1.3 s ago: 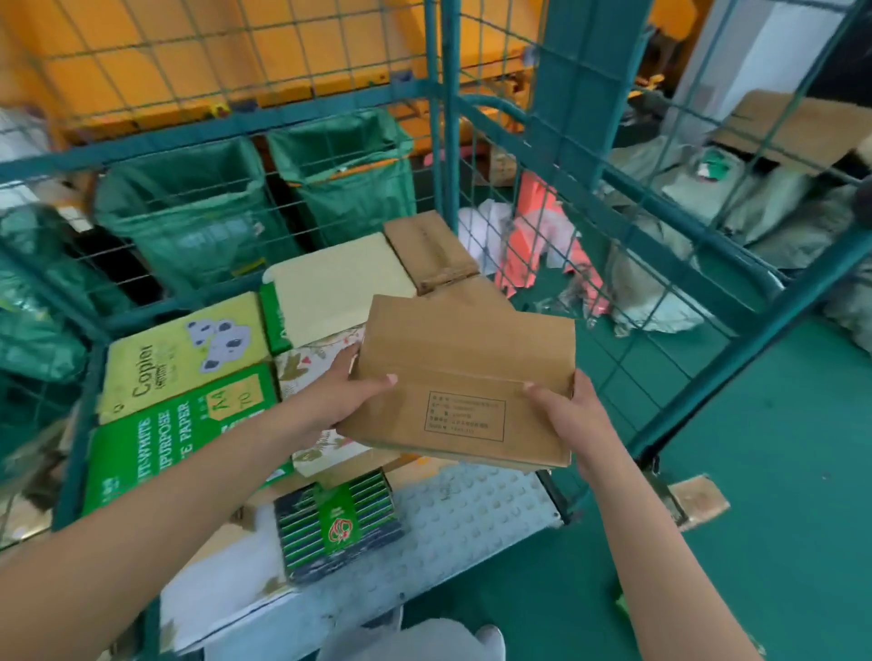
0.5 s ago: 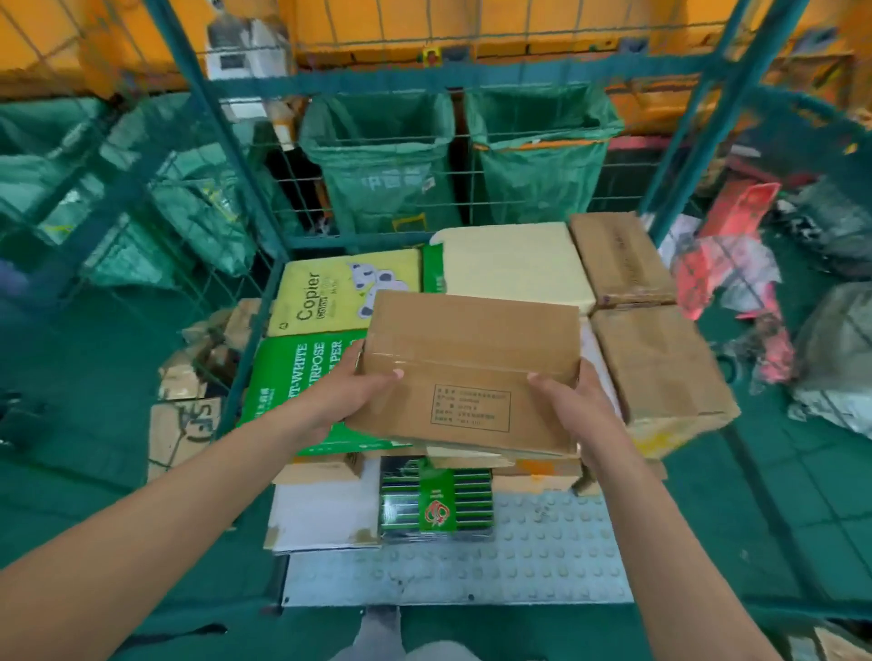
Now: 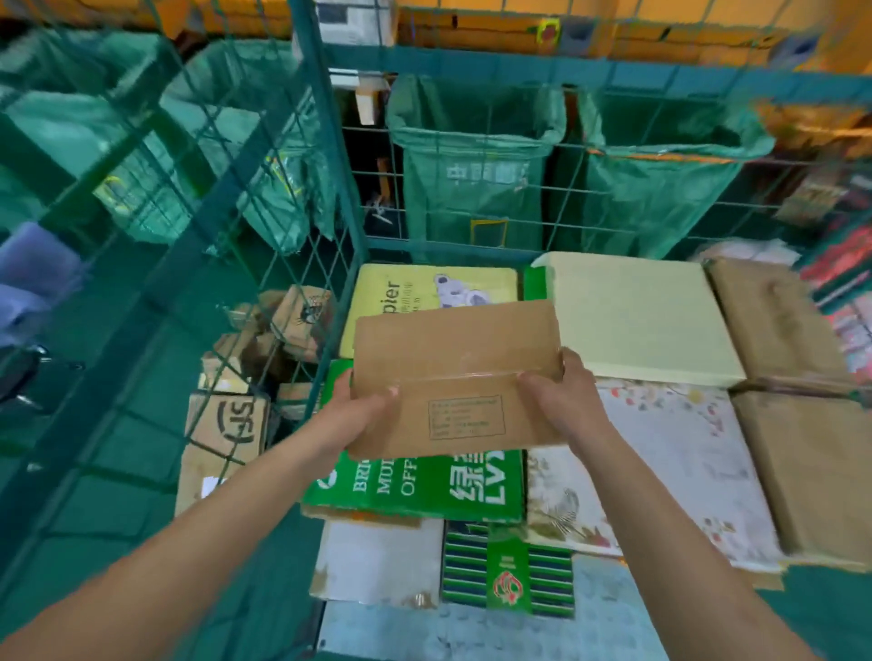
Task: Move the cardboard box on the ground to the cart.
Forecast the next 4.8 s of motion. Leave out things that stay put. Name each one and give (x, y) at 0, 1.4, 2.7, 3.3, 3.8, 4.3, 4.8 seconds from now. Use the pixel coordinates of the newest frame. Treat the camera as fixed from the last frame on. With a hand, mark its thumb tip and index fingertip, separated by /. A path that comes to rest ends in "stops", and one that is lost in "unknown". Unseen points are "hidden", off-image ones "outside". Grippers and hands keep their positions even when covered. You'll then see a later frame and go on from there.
brown cardboard box with stamp and green stripe: (456, 377) (387, 283) (385, 273) (385, 273) (385, 273) (385, 273) hidden
left hand: (396, 386)/(362, 370) (362, 297)/(363, 311) (385, 323)/(371, 316) (411, 528)/(407, 514) outside outside unknown
right hand: (521, 373)/(543, 353) (404, 282)/(424, 284) (407, 310)/(412, 323) (428, 523)/(421, 520) outside outside unknown

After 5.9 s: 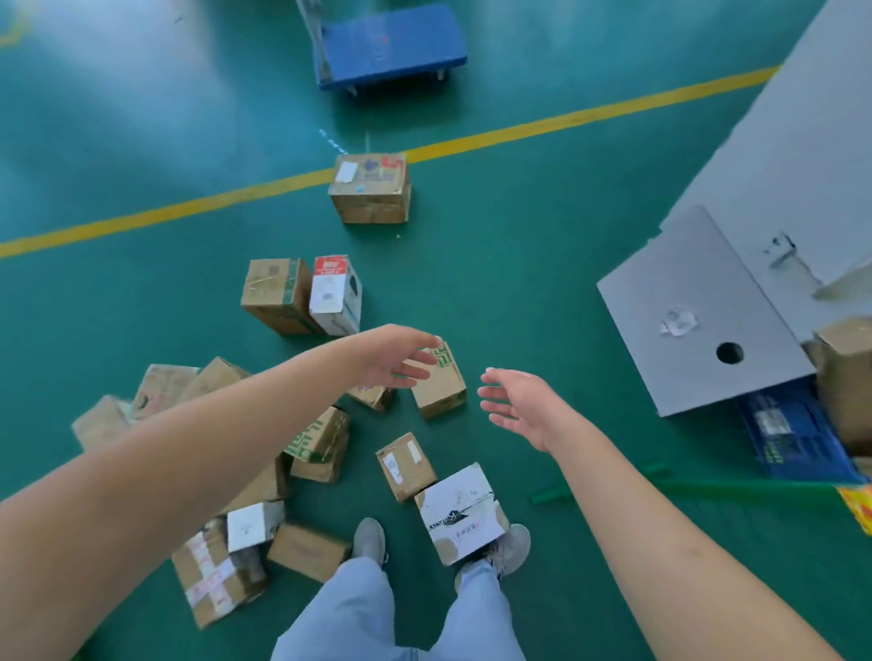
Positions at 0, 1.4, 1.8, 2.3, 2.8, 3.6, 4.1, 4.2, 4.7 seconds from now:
Sam's Club cardboard box: (371, 187) (371, 187) (371, 187) (371, 187) (371, 187) (371, 187) (378, 188) (374, 186) (319, 152)
left hand: (439, 342)/(436, 348) (266, 105)/(271, 121) (310, 28)/(311, 48) (305, 10)/(307, 28) (287, 59)/(289, 73) (342, 164)/(333, 172) (341, 175)/(328, 188) (338, 172)/(326, 185) (277, 120)/(265, 146)
right hand: (489, 374)/(480, 382) (323, 102)/(326, 119) (380, 30)/(380, 45) (370, 6)/(370, 18) (356, 69)/(358, 82) (390, 170)/(401, 175) (388, 176)/(406, 185) (384, 171)/(403, 180) (327, 103)/(347, 112)

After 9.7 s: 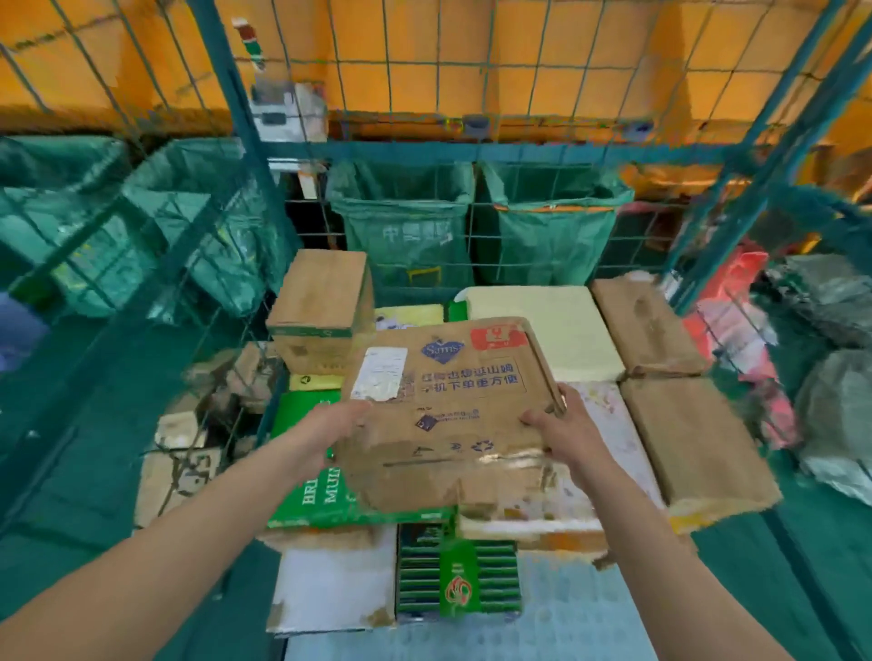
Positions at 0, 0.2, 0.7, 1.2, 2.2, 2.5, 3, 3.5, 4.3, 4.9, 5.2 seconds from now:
Sam's Club cardboard box: (447, 409) (446, 385) (408, 322) (417, 315) (415, 305) (413, 312) (413, 312) (413, 312) hidden hidden hidden
left hand: (370, 405)/(368, 422) (380, 393)/(384, 404) (410, 370)/(407, 380) (405, 338)/(396, 336) (403, 331)/(391, 328) (427, 328)/(406, 324) (460, 347)/(452, 329) (569, 482)/(565, 457) outside unknown
right hand: (525, 417)/(545, 393) (523, 375)/(532, 349) (464, 268)/(460, 233) (456, 336)/(466, 317) (453, 344)/(448, 322) (457, 334)/(466, 327) (507, 367)/(505, 364) (647, 551)/(637, 542) outside unknown

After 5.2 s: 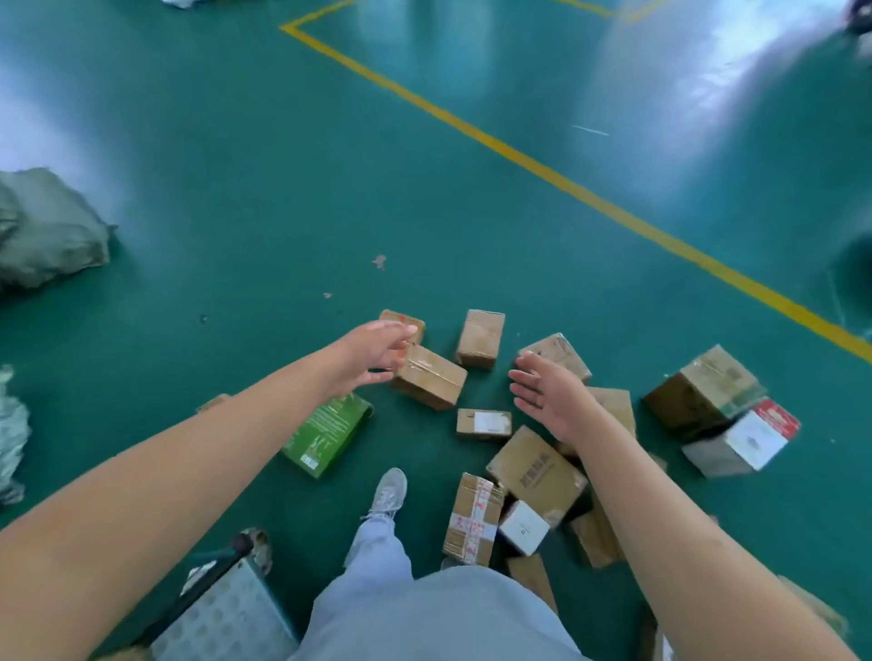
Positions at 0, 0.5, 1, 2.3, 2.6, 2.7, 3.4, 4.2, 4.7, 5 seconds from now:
brown cardboard box with dashed green label: (609, 413) (609, 413) (609, 413) (609, 413) (609, 418) (609, 420) (656, 411) (709, 585) outside outside
left hand: (415, 330)/(415, 335) (493, 294)/(491, 299) (594, 322)/(587, 325) (594, 395)/(585, 389) (594, 403)/(588, 391) (594, 404)/(589, 395) (642, 387)/(627, 375) (743, 539)/(722, 506) outside outside
right hand: (522, 359)/(517, 366) (589, 382)/(577, 389) (656, 452)/(645, 455) (604, 444)/(601, 448) (600, 439)/(608, 454) (598, 437)/(606, 453) (667, 428)/(671, 461) (766, 646)/outside outside outside

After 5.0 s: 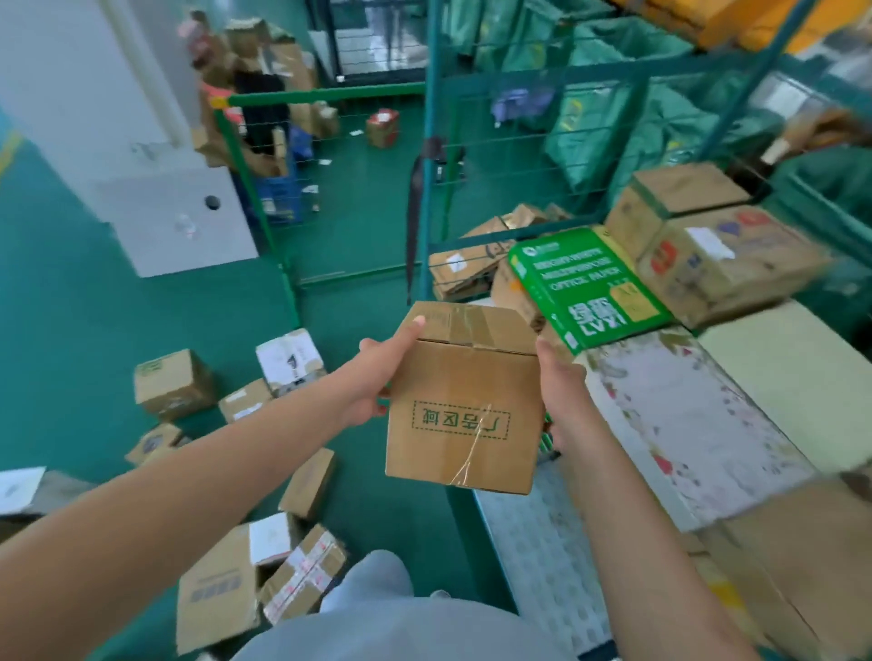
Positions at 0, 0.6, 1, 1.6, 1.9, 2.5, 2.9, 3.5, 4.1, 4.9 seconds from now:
brown cardboard box with dashed green label: (465, 398) (564, 375) (581, 319) (613, 300) (615, 271) (585, 223) (590, 205) (601, 211) stops
left hand: (424, 316)/(401, 349) (545, 304)/(541, 324) (571, 251)/(569, 264) (599, 245)/(598, 251) (595, 225)/(595, 230) (558, 187)/(562, 192) (560, 199)/(558, 191) (568, 199)/(568, 196) (561, 188)/(561, 186) (471, 191)/(469, 189)
right hand: (538, 323)/(561, 363) (657, 353)/(634, 370) (655, 313)/(634, 328) (666, 304)/(652, 308) (662, 270)/(655, 279) (603, 223)/(614, 238) (578, 216)/(595, 229) (579, 226)/(607, 223) (585, 221)/(593, 235) (524, 208)/(520, 215)

